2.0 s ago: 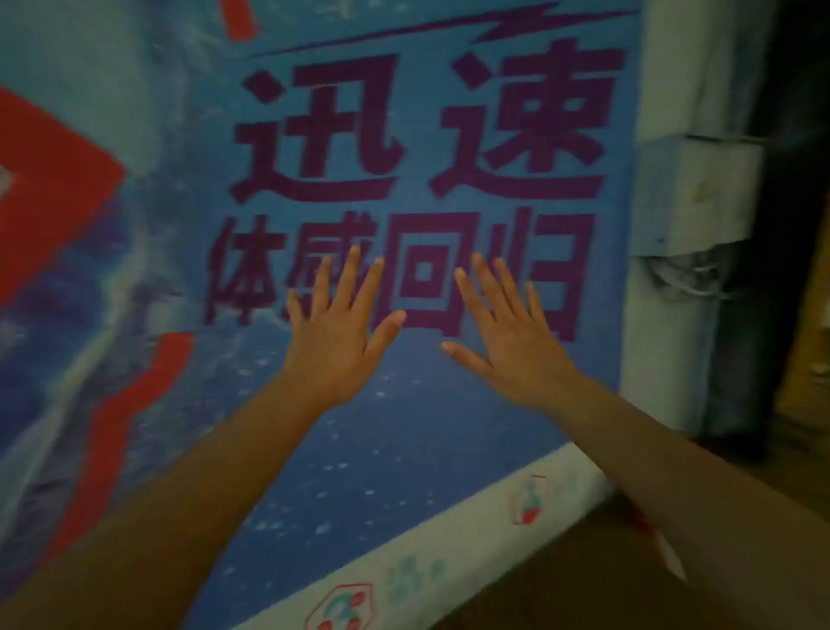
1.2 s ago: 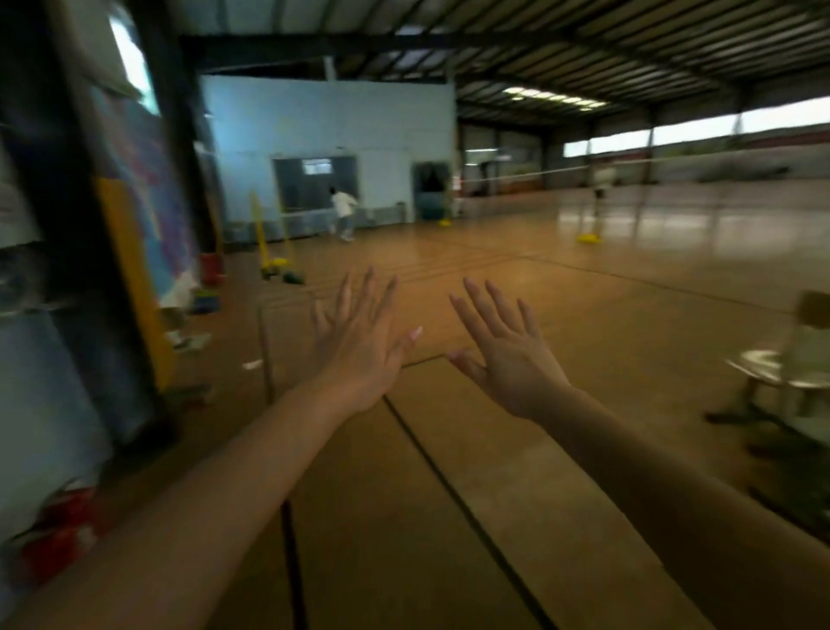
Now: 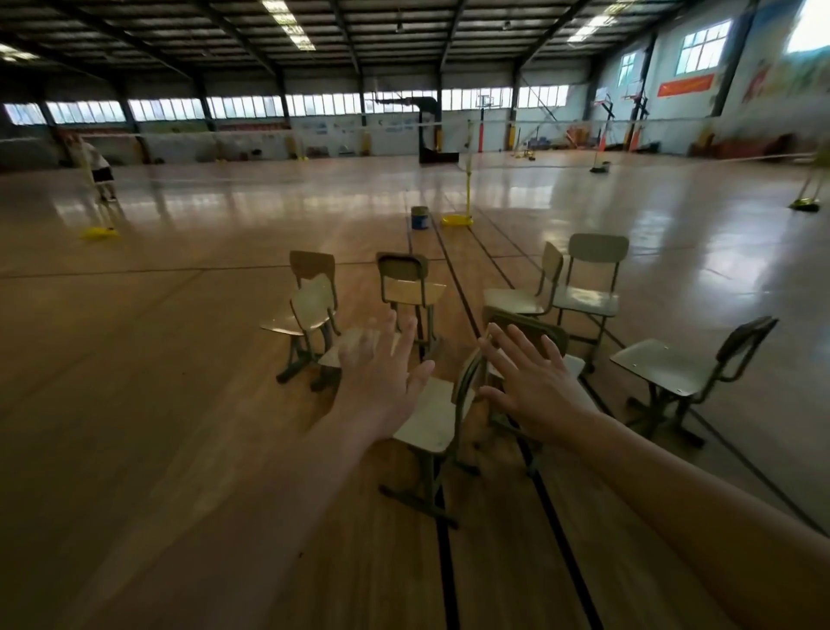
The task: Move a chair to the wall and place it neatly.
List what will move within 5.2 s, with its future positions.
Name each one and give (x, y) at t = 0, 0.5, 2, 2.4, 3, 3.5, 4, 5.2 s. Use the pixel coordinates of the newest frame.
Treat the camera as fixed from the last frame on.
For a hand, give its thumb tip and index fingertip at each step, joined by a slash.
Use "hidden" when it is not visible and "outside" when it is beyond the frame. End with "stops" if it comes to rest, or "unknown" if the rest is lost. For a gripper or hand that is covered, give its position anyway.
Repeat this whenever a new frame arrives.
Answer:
left hand: (428, 358)/(412, 313) (388, 303)/(381, 278) (206, 229)/(201, 221) (217, 216)/(215, 208) (197, 213)/(196, 206) (218, 208)/(220, 201) (246, 194)/(250, 187) (326, 195)/(334, 190)
right hand: (479, 386)/(482, 333) (421, 319)/(423, 285) (227, 242)/(226, 228) (238, 230)/(240, 218) (216, 221)/(217, 211) (235, 216)/(239, 207) (257, 209)/(263, 201) (328, 210)/(337, 206)

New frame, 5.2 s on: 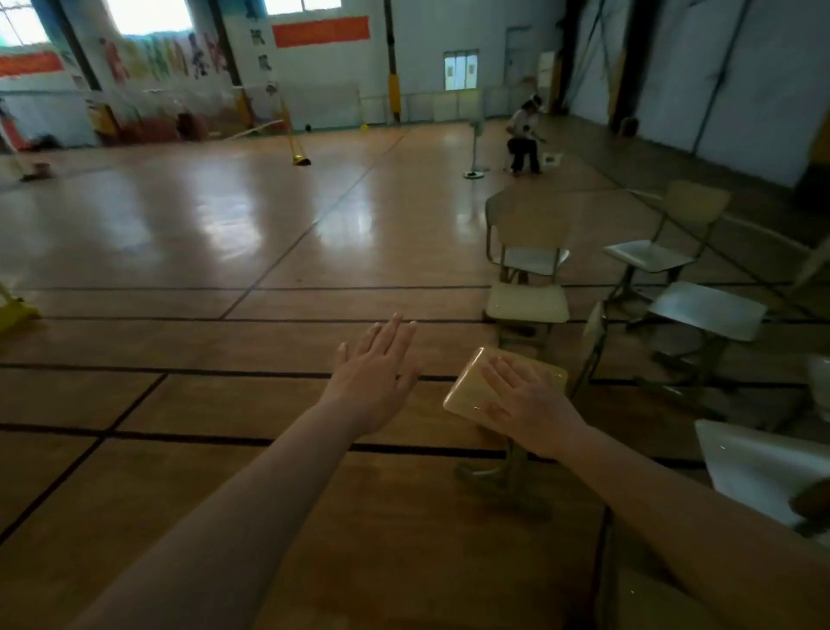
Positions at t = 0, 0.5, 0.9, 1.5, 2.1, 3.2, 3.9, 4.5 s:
wooden school chair with metal frame: (661, 607) (661, 607) (661, 607) (661, 607) (650, 612) outside outside outside
left hand: (419, 362)/(411, 318) (457, 322)/(467, 288) (600, 367)/(627, 338) (652, 461)/(707, 468) (607, 518)/(605, 523) (759, 549)/(756, 553) outside outside
right hand: (482, 399)/(480, 359) (523, 364)/(546, 334) (635, 418)/(677, 398) (664, 557)/(712, 578) (603, 586)/(590, 616) outside outside outside

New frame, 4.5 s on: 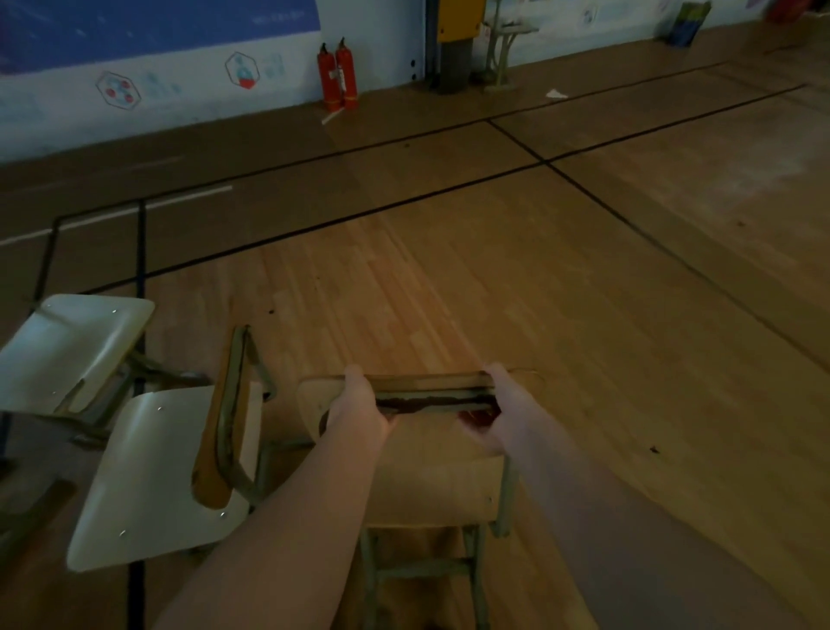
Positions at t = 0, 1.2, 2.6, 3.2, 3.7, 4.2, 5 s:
wooden school chair with metal frame: (425, 461) (412, 295) (336, 154) (309, 108) (297, 88) (290, 66) (279, 52)
left hand: (363, 360)/(362, 384) (349, 164)/(335, 180) (292, 41)/(286, 57) (264, 9)/(260, 22) outside/(253, 7) outside outside
right hand: (470, 364)/(477, 393) (450, 160)/(462, 187) (334, 34)/(343, 49) (300, 1)/(306, 8) outside/(295, 5) outside outside

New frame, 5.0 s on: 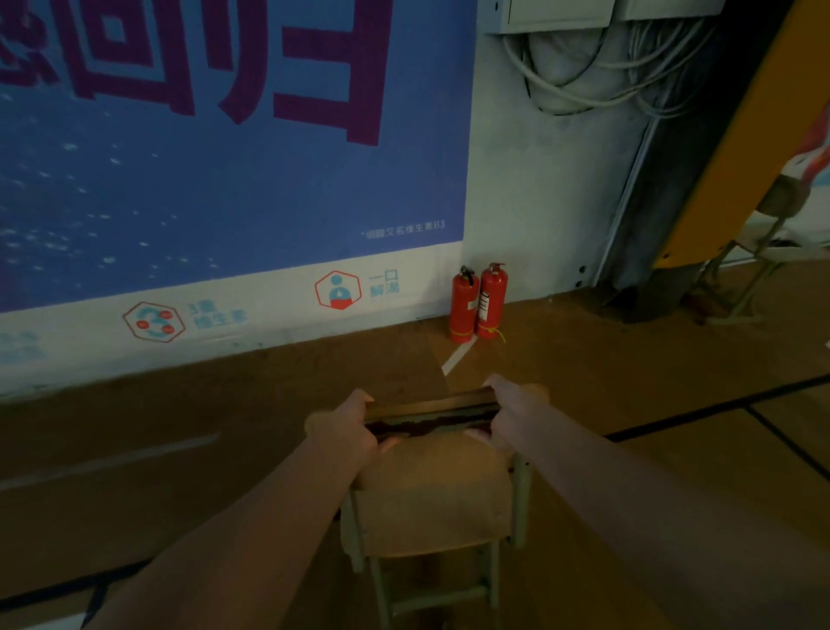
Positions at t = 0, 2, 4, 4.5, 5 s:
wooden school chair with metal frame: (432, 483) (376, 291) (380, 317) stops
right hand: (471, 381)/(485, 394) (386, 223)/(388, 232) (405, 270)/(414, 284) (416, 255)/(420, 251) (427, 251)/(429, 256)

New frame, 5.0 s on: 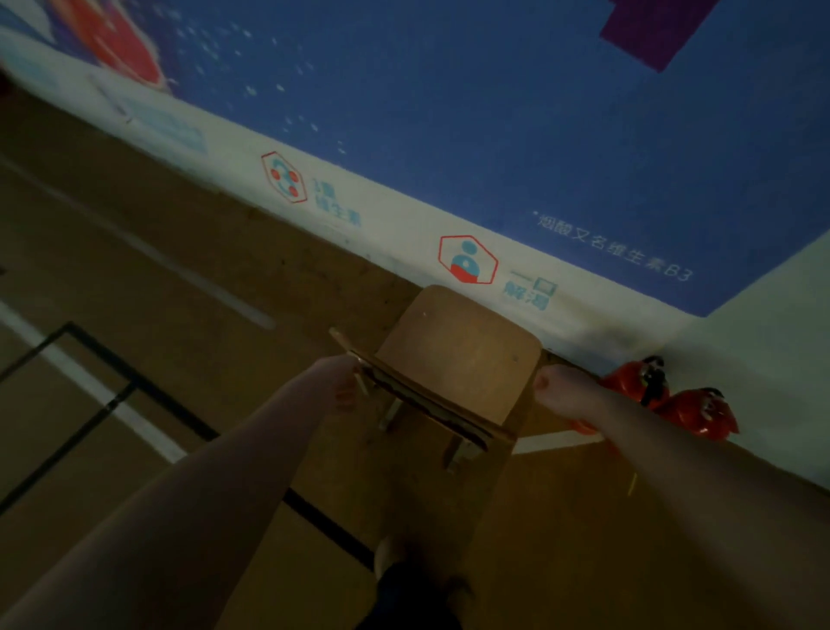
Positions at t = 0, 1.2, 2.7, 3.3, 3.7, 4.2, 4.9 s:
wooden school chair with metal frame: (447, 370) (447, 370) (452, 369) (418, 397) (360, 391) (416, 347) (513, 338)
left hand: (359, 365)/(362, 374) (424, 425)/(428, 417) (475, 406)/(435, 428) (369, 347)/(343, 326) (260, 287)/(283, 272) (368, 211)/(390, 207) (533, 218)/(538, 210)
right hand: (538, 388)/(538, 395) (431, 369)/(407, 376) (388, 357)/(357, 385) (410, 264)/(395, 269) (396, 267)/(378, 263) (483, 236)/(486, 226) (618, 248)/(615, 241)

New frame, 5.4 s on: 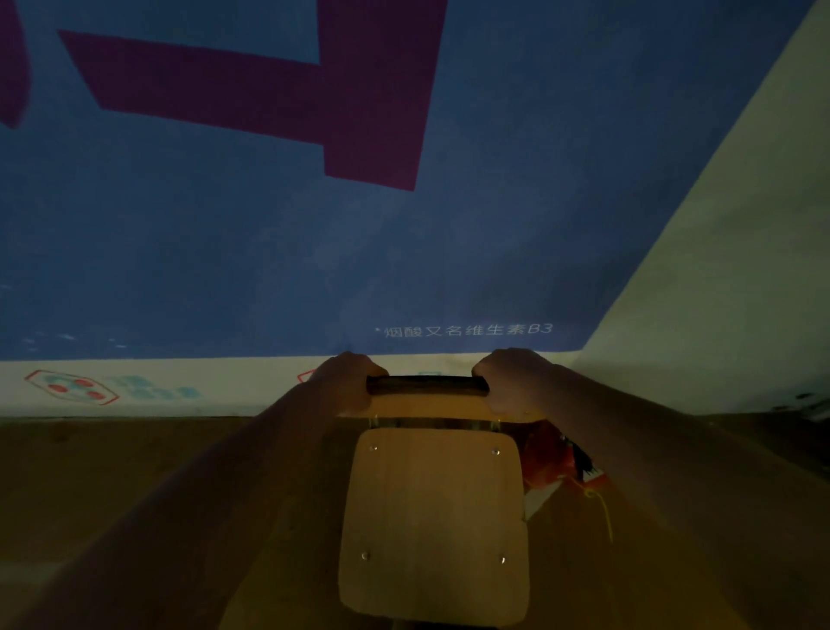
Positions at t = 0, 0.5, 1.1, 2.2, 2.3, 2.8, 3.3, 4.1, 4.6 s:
wooden school chair with metal frame: (434, 494) (426, 479) (425, 469) (427, 476) (427, 477) (426, 464) (424, 440) (422, 417) (424, 410)
left hand: (378, 392)/(388, 381) (355, 379)/(374, 354) (372, 388)/(379, 336) (372, 401)/(377, 335) (371, 403)/(376, 334) (377, 387)/(378, 318) (376, 361)/(382, 300) (385, 340)/(384, 283) (385, 333)/(384, 278)
right hand: (486, 393)/(484, 387) (495, 376)/(478, 353) (486, 372)/(484, 326) (483, 398)/(484, 339) (483, 398)/(483, 338) (482, 384)/(483, 319) (487, 358)/(480, 297) (474, 335)/(477, 279) (479, 325)/(479, 276)

